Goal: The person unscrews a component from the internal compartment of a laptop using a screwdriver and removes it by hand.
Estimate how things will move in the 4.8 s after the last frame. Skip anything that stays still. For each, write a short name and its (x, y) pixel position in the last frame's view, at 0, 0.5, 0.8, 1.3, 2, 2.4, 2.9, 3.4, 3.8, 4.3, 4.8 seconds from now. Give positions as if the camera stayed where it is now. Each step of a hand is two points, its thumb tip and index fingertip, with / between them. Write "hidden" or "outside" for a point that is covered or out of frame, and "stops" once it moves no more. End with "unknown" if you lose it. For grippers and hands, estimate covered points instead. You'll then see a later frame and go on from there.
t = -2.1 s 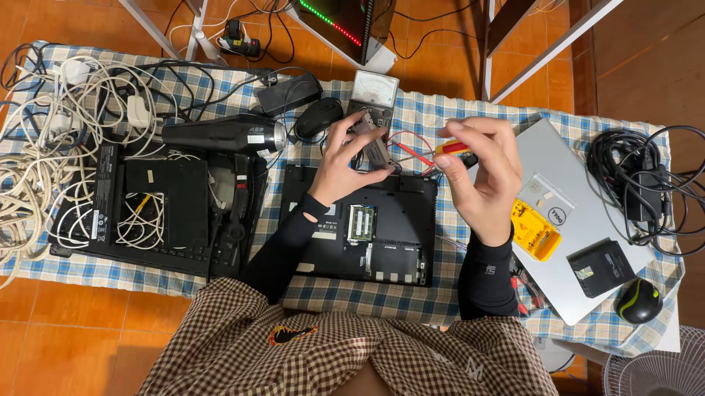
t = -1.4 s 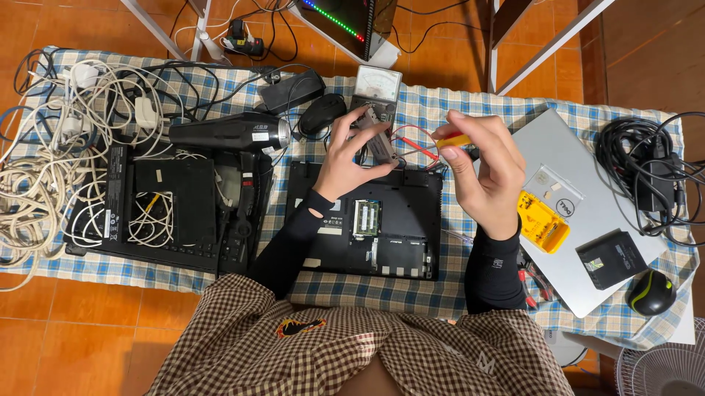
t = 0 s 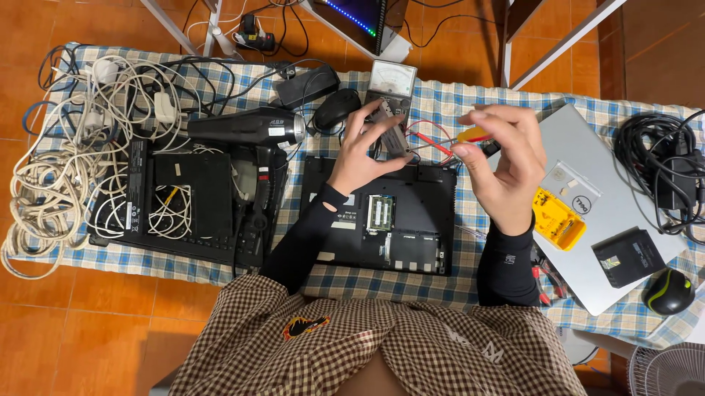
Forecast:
right hand: (453, 142)/(474, 117) (464, 138)/(479, 112) (456, 144)/(472, 122) (468, 144)/(483, 115) (463, 141)/(480, 119) (458, 144)/(481, 116) (457, 146)/(476, 121) (461, 144)/(480, 119) stops

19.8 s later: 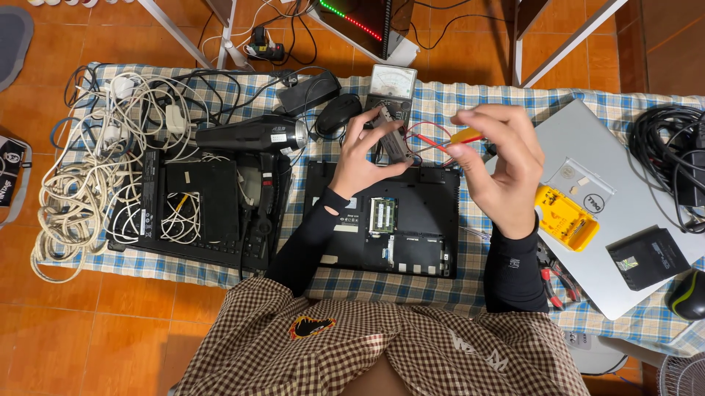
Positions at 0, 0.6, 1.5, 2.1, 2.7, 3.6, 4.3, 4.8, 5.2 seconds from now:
red and yellow screwdriver: (455, 139) (456, 139) (457, 137) (456, 135) (459, 134) (466, 137) (466, 134) (468, 136) (475, 138)
right hand: (449, 142)/(462, 115) (451, 138)/(461, 114) (449, 140)/(462, 114) (456, 136)/(469, 105) (465, 139)/(477, 105) (475, 134)/(484, 99) (472, 131)/(483, 107) (476, 131)/(487, 107) (486, 133)/(502, 106)

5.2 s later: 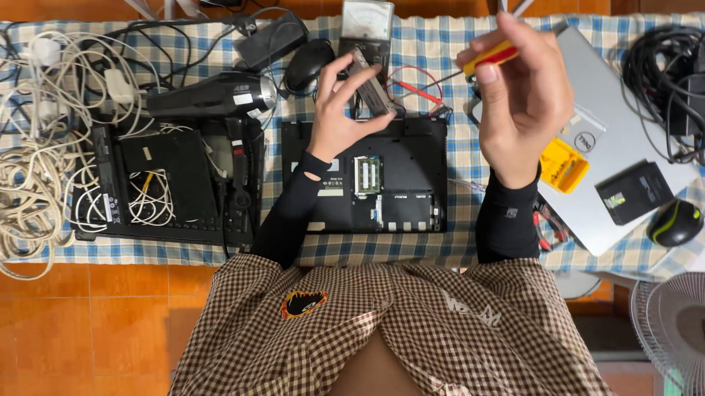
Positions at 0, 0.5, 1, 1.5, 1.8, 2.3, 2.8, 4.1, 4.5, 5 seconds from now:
red and yellow screwdriver: (469, 68) (569, 51) (684, 125) (682, 189) (659, 210) (662, 205) (661, 211) (676, 227) (430, 89) (402, 82)
hard drive in metal caddy: (370, 86) (370, 87) (364, 84) (356, 79) (356, 80) (361, 81) (362, 80) (371, 80) (374, 86) (376, 67)
left hand: (388, 113)/(376, 72) (387, 113)/(374, 71) (385, 113)/(369, 68) (376, 104)/(356, 57) (375, 105)/(353, 56) (371, 103)/(344, 55) (372, 100)/(345, 51) (350, 78)/(367, 56) (333, 66)/(383, 59) (390, 133)/(344, 45)
right hand: (483, 61)/(503, 22) (594, 46)/(637, 8) outside/(679, 130) outside (703, 221)/outside (693, 219)/outside (699, 224)/outside outside (395, 131)/(411, 65) (371, 95)/(389, 86)

